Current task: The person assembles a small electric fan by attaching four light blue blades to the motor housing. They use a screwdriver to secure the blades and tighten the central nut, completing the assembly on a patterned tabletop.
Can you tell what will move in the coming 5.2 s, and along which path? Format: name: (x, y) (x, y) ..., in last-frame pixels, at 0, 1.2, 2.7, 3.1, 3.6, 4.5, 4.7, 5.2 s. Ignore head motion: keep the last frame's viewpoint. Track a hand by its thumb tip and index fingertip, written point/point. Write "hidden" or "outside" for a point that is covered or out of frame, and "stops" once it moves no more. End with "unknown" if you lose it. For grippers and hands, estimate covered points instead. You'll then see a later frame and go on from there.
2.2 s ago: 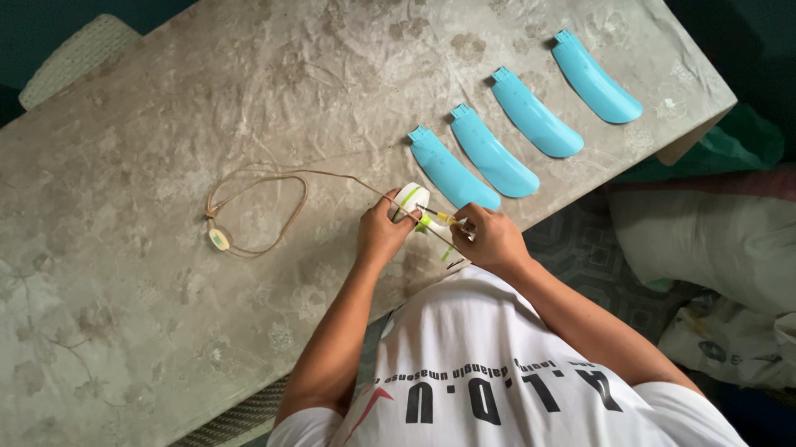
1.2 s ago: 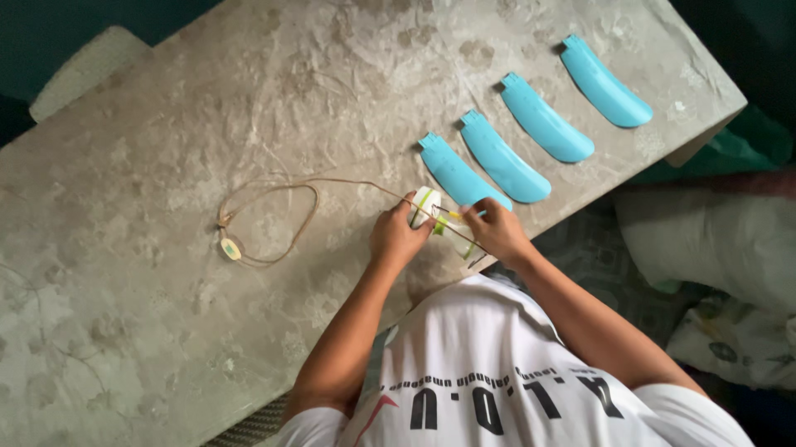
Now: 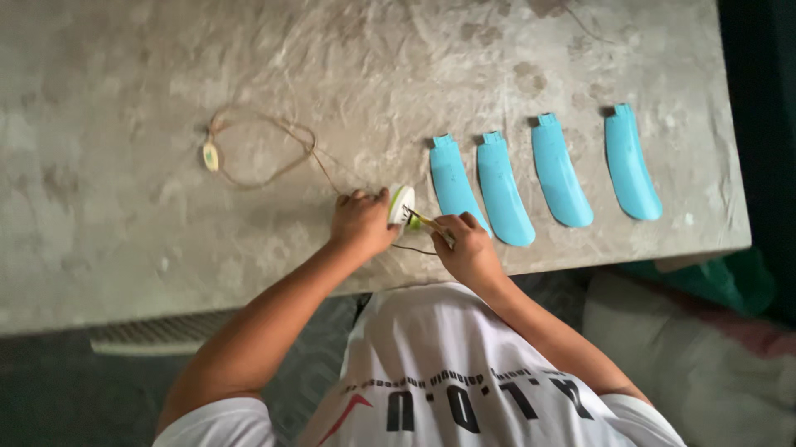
white and green fan motor housing with cord: (403, 209) (403, 203) (407, 211) (408, 208) (408, 215) (411, 217) (401, 221) (390, 231)
small yellow-handled screwdriver: (429, 223) (432, 214) (433, 223) (430, 215) (434, 221) (447, 230) (452, 228) (443, 237)
left hand: (399, 227)/(388, 196) (397, 217)/(391, 179) (404, 214)/(400, 179) (406, 216)/(398, 180) (409, 219)/(401, 183) (413, 231)/(405, 190) (399, 229)/(386, 186) (377, 237)/(377, 189)
right hand: (436, 236)/(437, 221) (439, 222)/(440, 214) (434, 236)/(438, 223) (431, 218)/(440, 225) (433, 219)/(442, 222) (442, 237)/(450, 226) (456, 238)/(460, 229) (446, 249)/(450, 231)

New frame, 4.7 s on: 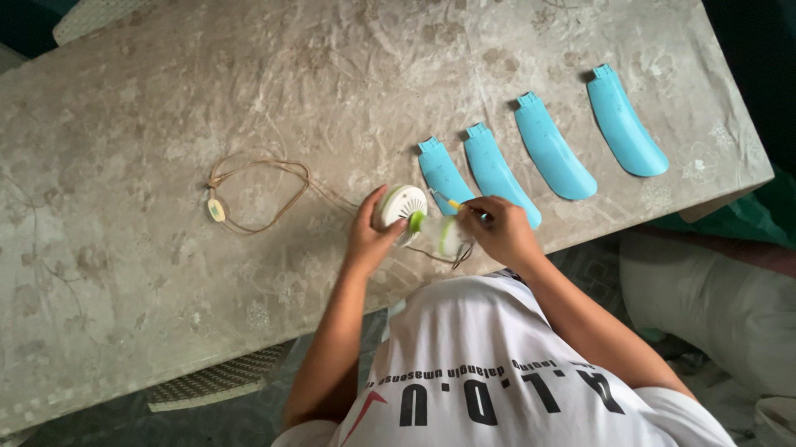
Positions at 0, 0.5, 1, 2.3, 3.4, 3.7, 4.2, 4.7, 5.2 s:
white and green fan motor housing with cord: (408, 212) (400, 224) (396, 232) (400, 222) (404, 221) (406, 218) (396, 212) (404, 210) (404, 215)
small yellow-handled screwdriver: (459, 207) (450, 214) (428, 217) (429, 218) (436, 216) (439, 213) (447, 222) (437, 219) (431, 221)
left hand: (408, 221)/(386, 183) (388, 232)/(378, 188) (391, 234)/(382, 195) (401, 233)/(381, 197) (405, 231)/(387, 192) (409, 239)/(387, 193) (401, 217)/(379, 194) (408, 214)/(388, 190) (408, 215)/(387, 194)
right hand: (464, 216)/(466, 207) (456, 225)/(456, 207) (436, 228)/(430, 212) (427, 223)/(436, 214) (436, 223)/(447, 217) (439, 213)/(453, 226) (447, 232)/(455, 216) (437, 227)/(440, 211) (436, 232)/(437, 219)

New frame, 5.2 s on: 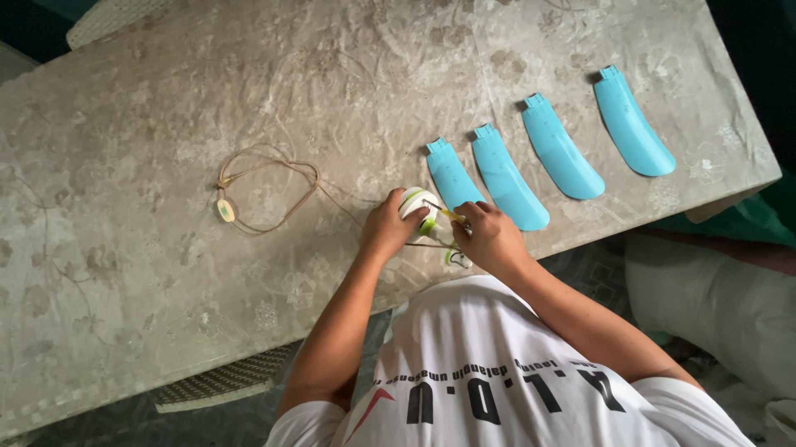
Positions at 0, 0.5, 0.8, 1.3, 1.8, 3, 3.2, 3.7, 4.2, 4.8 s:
white and green fan motor housing with cord: (422, 210) (425, 210) (424, 212) (418, 207) (409, 199) (434, 201) (438, 199) (432, 203) (412, 209) (404, 213)
small yellow-handled screwdriver: (451, 215) (450, 210) (450, 211) (446, 210) (435, 207) (461, 192) (465, 187) (458, 190) (440, 203) (430, 206)
left hand: (427, 210)/(404, 189) (428, 217)/(408, 190) (426, 218)/(406, 197) (421, 215)/(401, 196) (412, 206)/(394, 179) (437, 204)/(410, 192) (442, 202)/(415, 193) (439, 211)/(411, 197) (419, 224)/(392, 190) (407, 228)/(396, 190)
right hand: (457, 225)/(458, 213) (457, 222)/(457, 211) (452, 212)/(461, 216) (442, 222)/(457, 205) (429, 210)/(447, 196) (458, 193)/(470, 185) (468, 194)/(473, 190) (465, 197)/(466, 189) (441, 210)/(449, 200) (433, 210)/(439, 208)

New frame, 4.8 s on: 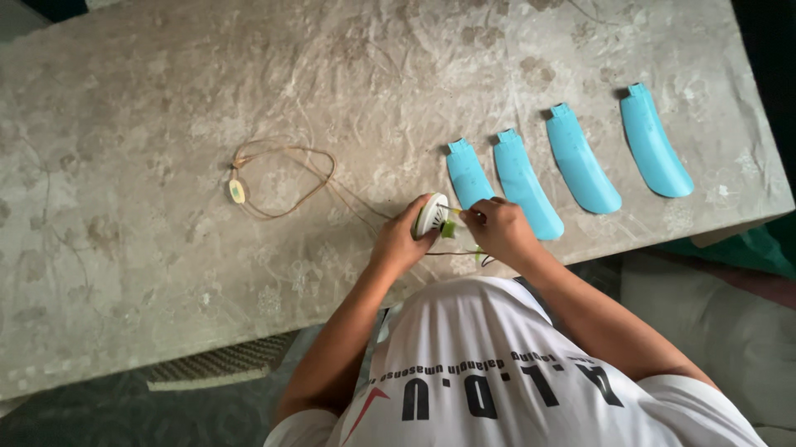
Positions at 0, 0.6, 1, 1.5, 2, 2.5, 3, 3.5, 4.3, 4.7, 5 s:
small yellow-handled screwdriver: (461, 212) (469, 210) (472, 210) (473, 212) (472, 208) (472, 210) (473, 209) (478, 212) (481, 223) (478, 222) (476, 219)
right hand: (464, 216)/(471, 215) (468, 213)/(478, 210) (472, 217)/(479, 207) (474, 219)/(480, 210) (473, 209)/(488, 217) (475, 205)/(485, 212) (474, 214)/(480, 210) (479, 216)/(489, 212) (484, 235)/(485, 218) (480, 232)/(483, 220) (477, 226)/(479, 210)

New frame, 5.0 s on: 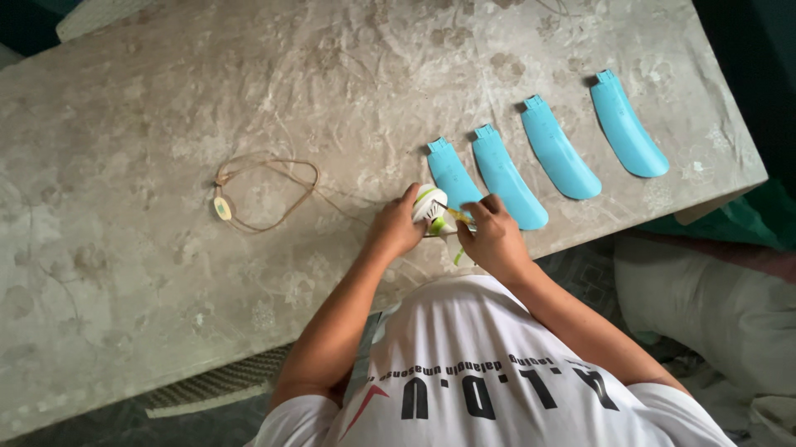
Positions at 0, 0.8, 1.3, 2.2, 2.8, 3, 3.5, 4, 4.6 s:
white and green fan motor housing with cord: (432, 209) (427, 207) (434, 208) (443, 206) (435, 206) (434, 211) (439, 209) (455, 217) (458, 218)
small yellow-handled screwdriver: (459, 215) (453, 206) (456, 200) (474, 197) (461, 201) (457, 207) (458, 208) (476, 209) (480, 212)
left hand: (425, 224)/(415, 183) (429, 222)/(406, 183) (436, 218)/(404, 185) (446, 221)/(419, 188) (437, 224)/(411, 187) (431, 227)/(411, 187) (429, 222)/(424, 189) (448, 227)/(438, 197) (453, 232)/(446, 202)
right hand: (460, 222)/(461, 206) (454, 208)/(469, 218) (458, 198)/(476, 207) (477, 205)/(482, 199) (468, 205)/(477, 211) (458, 211)/(469, 205) (465, 208)/(474, 219) (474, 214)/(486, 214) (484, 212)/(502, 223)

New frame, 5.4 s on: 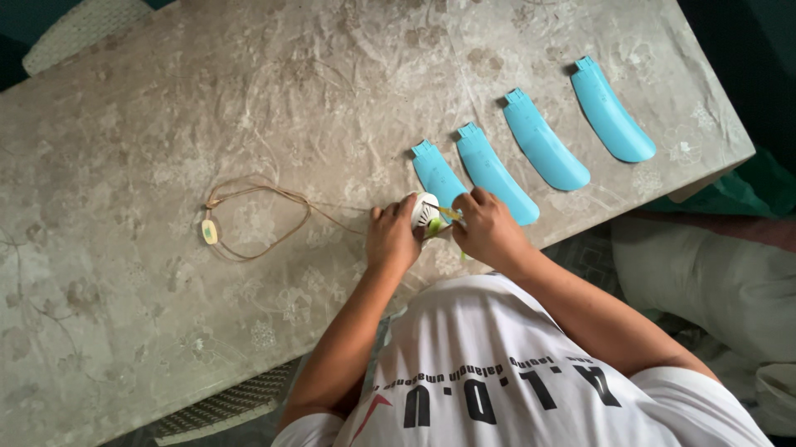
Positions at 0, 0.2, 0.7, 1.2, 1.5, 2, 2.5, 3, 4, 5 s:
small yellow-handled screwdriver: (449, 212) (446, 207) (446, 209) (449, 206) (452, 211) (446, 206) (451, 206) (449, 207) (449, 208) (471, 199)
right hand: (456, 225)/(458, 210) (448, 210)/(460, 216) (447, 209)/(461, 215) (455, 214)/(457, 211) (449, 218)/(460, 208) (449, 210)/(459, 210) (451, 214)/(458, 210) (453, 215)/(456, 207) (450, 214)/(460, 215) (468, 205)/(476, 200)

